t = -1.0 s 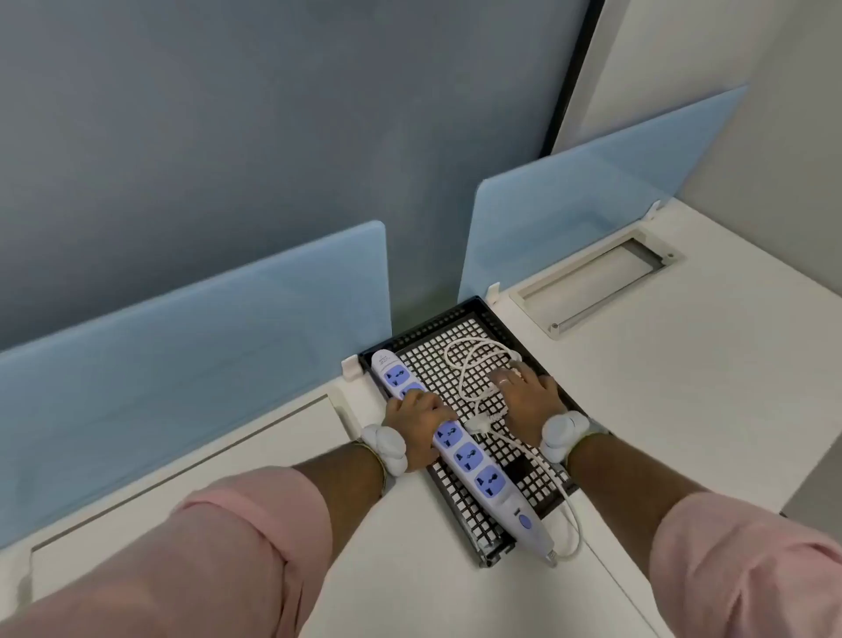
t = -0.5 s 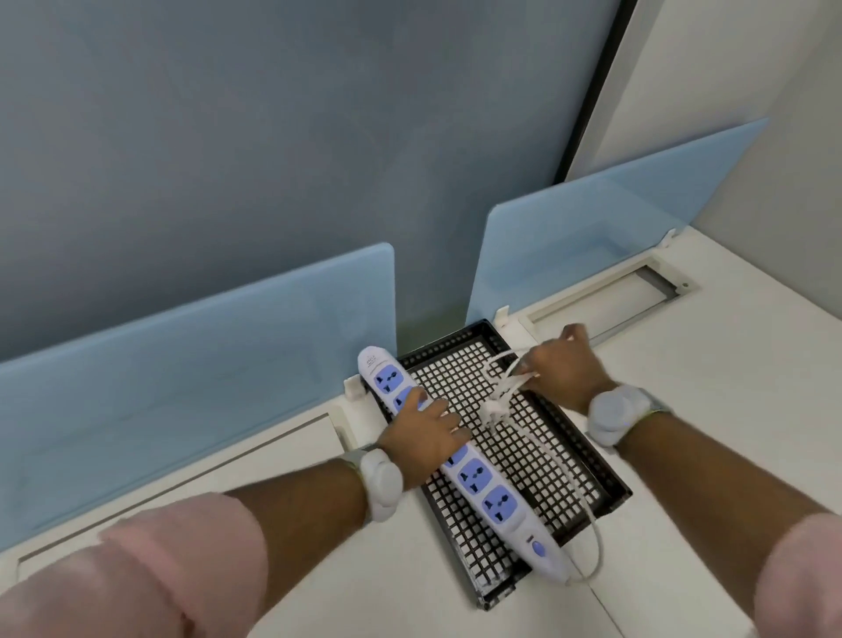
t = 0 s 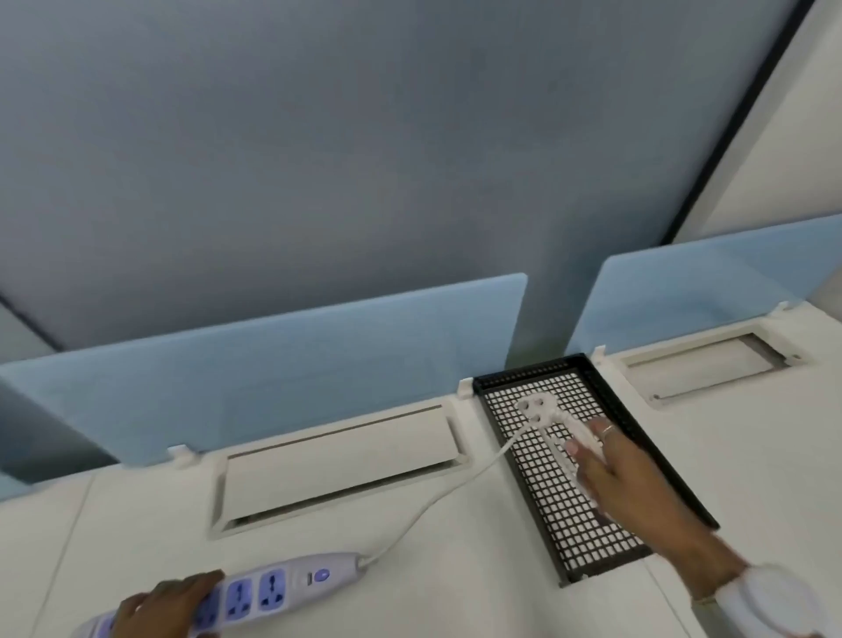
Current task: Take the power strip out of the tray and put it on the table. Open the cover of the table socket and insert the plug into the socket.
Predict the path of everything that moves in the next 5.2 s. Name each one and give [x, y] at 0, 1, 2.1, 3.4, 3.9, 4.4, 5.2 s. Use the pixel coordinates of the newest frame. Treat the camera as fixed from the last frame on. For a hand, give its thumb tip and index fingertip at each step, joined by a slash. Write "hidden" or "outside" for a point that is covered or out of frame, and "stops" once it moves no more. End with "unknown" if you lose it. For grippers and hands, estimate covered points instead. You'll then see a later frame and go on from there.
white power strip with blue sockets: [218, 601] outside outside outside outside [142, 611] [71, 532]
white plug with cord: [542, 410] [439, 515] [320, 469] [312, 472] [307, 476] stops
white hinged socket cover: [337, 463] [348, 459] [342, 415] stops
left hand: [235, 622]/[234, 546] [285, 523]/[277, 552] [243, 469]/[238, 440] [194, 622]/[191, 621] outside/[209, 630] outside/[192, 613] [113, 535]/[119, 489]
right hand: [570, 445]/[571, 452] [440, 565]/[456, 544] [311, 481]/[315, 463] [307, 472]/[312, 473] [307, 483]/[317, 480] [292, 478]/[303, 481] [382, 473]/[381, 473]

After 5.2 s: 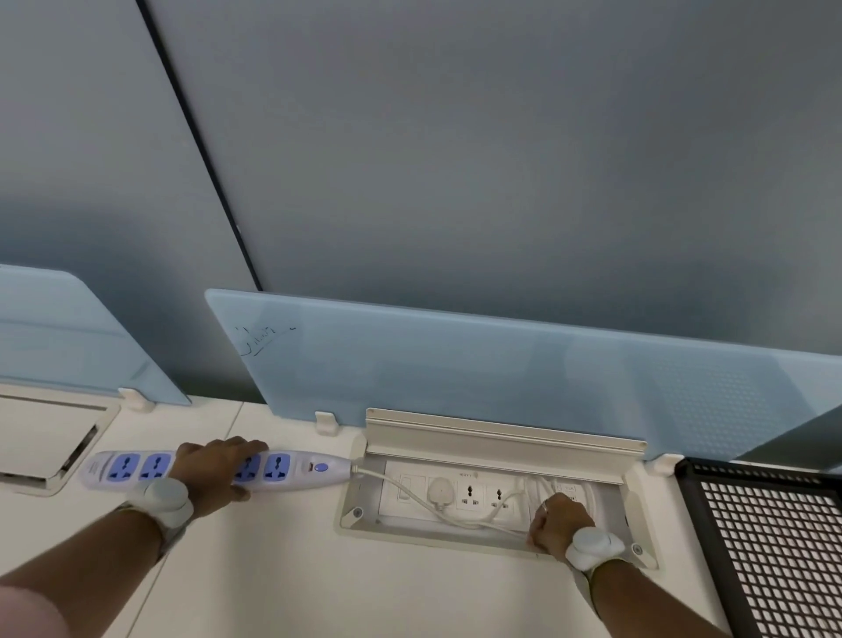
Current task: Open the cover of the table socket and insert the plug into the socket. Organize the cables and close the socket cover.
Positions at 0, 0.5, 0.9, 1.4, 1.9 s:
white power strip with blue sockets: [217, 468] [201, 462] stops
white hinged socket cover: [504, 441] [504, 441] [504, 441] [506, 444] [497, 491]
left hand: [252, 488]/[264, 438] [231, 485]/[246, 436] [267, 537]/[266, 468] [292, 551]/[306, 485] [316, 565]/[284, 475]
right hand: [540, 535]/[541, 537] [420, 521]/[431, 524] [385, 510]/[411, 504] [482, 477]/[481, 439] [455, 520]/[467, 528]

